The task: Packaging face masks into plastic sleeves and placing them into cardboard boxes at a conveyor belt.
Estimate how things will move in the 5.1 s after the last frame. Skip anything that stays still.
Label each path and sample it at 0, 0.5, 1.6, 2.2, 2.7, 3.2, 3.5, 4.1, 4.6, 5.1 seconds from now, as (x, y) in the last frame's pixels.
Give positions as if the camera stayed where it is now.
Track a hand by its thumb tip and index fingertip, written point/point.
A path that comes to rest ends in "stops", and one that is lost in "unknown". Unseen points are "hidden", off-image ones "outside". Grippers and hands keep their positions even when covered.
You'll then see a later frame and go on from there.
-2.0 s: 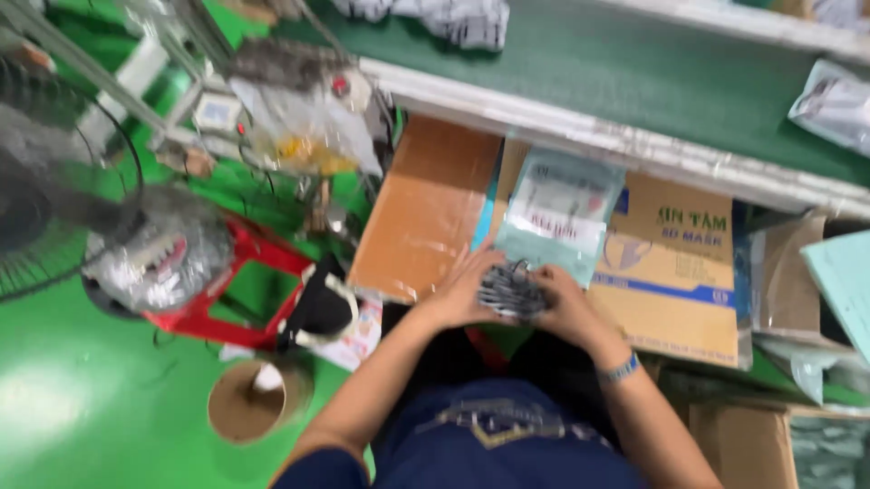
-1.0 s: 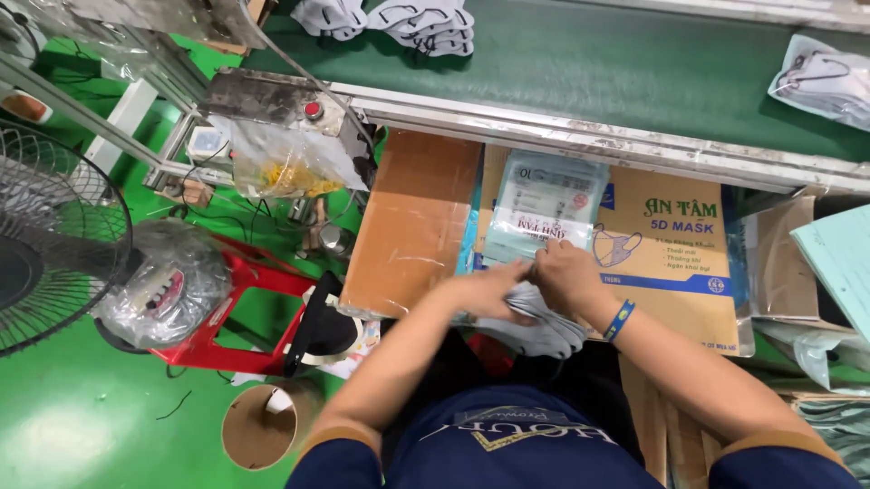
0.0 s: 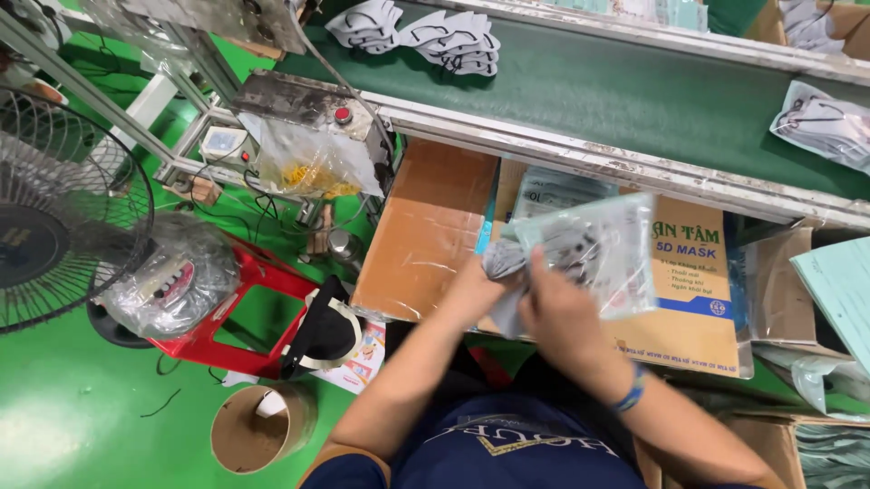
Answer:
stack of grey face masks: (508, 272) (574, 322) (579, 387) (822, 80) stops
light teal plastic sleeve: (587, 258) (568, 320) (587, 376) (810, 80) stops
stack of grey face masks: (453, 43) (453, 43) (453, 43) (453, 43) (489, 39) (605, 223) (559, 246) (532, 269) (540, 288) (535, 324)
left hand: (520, 283)/(523, 267) (541, 337)/(554, 318) (557, 359)/(554, 349) (499, 71)/(541, 42) (503, 48)/(528, 13) (566, 216)/(551, 109) (539, 271)/(536, 219) (503, 292)/(508, 253) (521, 313)/(516, 276) (504, 323)/(517, 299)
right hand: (533, 293)/(535, 256) (530, 366)/(534, 342) (599, 373)/(590, 359) (749, 309)/(742, 299) (640, 263)/(636, 256) (596, 243)/(601, 226) (555, 277)/(566, 249) (535, 308)/(554, 253) (535, 316)/(544, 287) (554, 325)/(540, 310)

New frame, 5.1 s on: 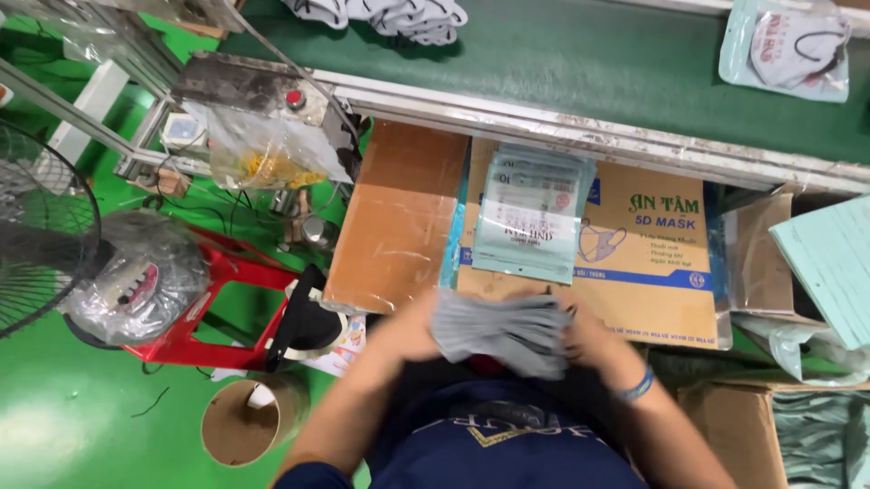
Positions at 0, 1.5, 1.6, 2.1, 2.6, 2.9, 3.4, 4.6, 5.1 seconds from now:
stack of grey face masks: (503, 331) (497, 280) (493, 276) (541, 241) (546, 336) (537, 349) (595, 206) (779, 121) (779, 121)
light teal plastic sleeve: (533, 213) (540, 275) (543, 274) (551, 241) (558, 333) (551, 341) (603, 196) (739, 103) (739, 103)
stack of grey face masks: (411, 18) (411, 18) (411, 18) (411, 18) (411, 18) (411, 18) (411, 18) (411, 18) (391, 19)
left hand: (473, 331)/(486, 303) (477, 282)/(487, 266) (483, 278)/(487, 260) (510, 271)/(528, 255) (526, 335)/(529, 321) (516, 334)/(513, 326) (555, 161)/(560, 146) (528, 236)/(531, 221) (424, 58)/(415, 0)
right hand: (526, 325)/(512, 310) (536, 259)/(524, 250) (535, 264)/(529, 253) (522, 287)/(530, 247) (553, 341)/(545, 322) (547, 335)/(542, 327) (645, 352)/(630, 275) unknown

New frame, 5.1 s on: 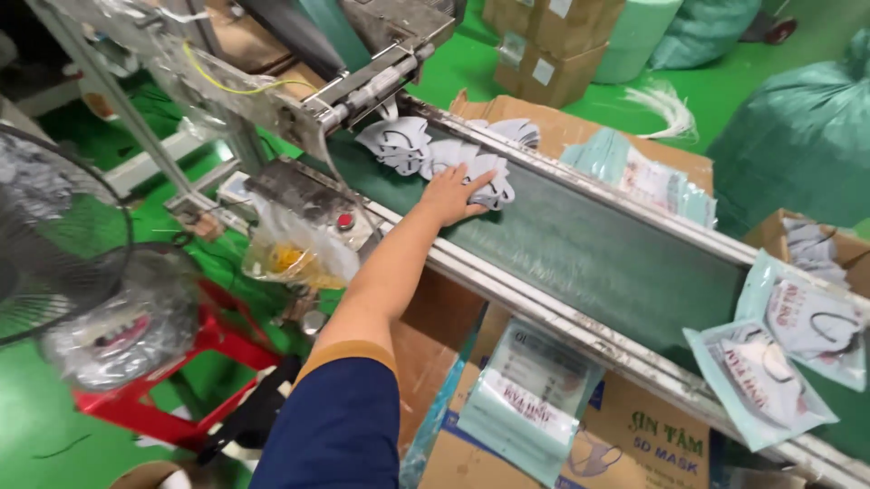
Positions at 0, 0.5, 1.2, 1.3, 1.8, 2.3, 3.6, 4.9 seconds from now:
stack of grey face masks: (472, 174) (561, 195) (549, 458) (539, 469) (488, 451) outside outside outside
light teal plastic sleeve: (529, 399) (529, 399) (529, 399) (529, 399) (529, 399) (529, 399) (536, 403) outside
left hand: (487, 211)/(498, 166) (543, 212)/(553, 192) outside/(537, 385) outside/(546, 427) (473, 475)/(482, 417) outside/(482, 447) outside/(506, 467) outside

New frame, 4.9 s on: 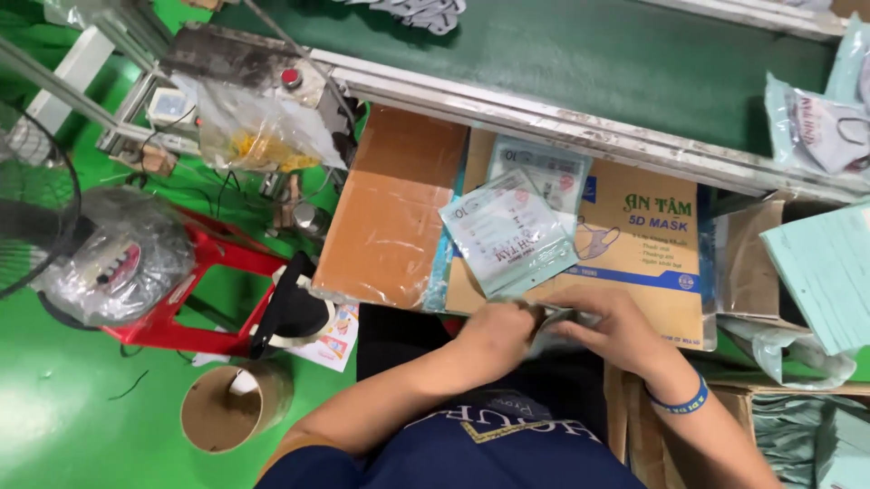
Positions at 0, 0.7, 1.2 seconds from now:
stack of grey face masks: (555, 333) (555, 371) (765, 99)
light teal plastic sleeve: (557, 329) (555, 361) (768, 98)
left hand: (547, 343)/(548, 325) (534, 348)/(528, 336) (454, 80)/(446, 13)
right hand: (556, 329)/(549, 302) (582, 344)/(575, 338) (705, 224)/(706, 215)

